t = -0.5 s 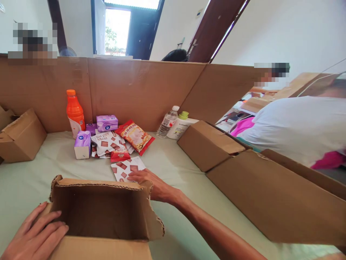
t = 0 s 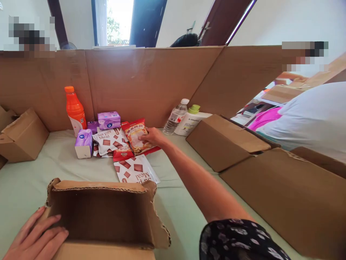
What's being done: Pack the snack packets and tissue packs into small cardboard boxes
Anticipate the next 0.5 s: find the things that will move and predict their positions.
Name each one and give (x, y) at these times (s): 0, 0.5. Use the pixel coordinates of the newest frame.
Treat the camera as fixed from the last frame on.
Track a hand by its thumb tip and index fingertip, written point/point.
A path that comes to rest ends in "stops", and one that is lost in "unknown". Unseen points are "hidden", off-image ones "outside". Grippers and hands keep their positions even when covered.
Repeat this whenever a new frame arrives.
red and orange snack packet: (139, 137) (162, 130)
right hand: (139, 138)/(141, 136) (163, 134)/(167, 133)

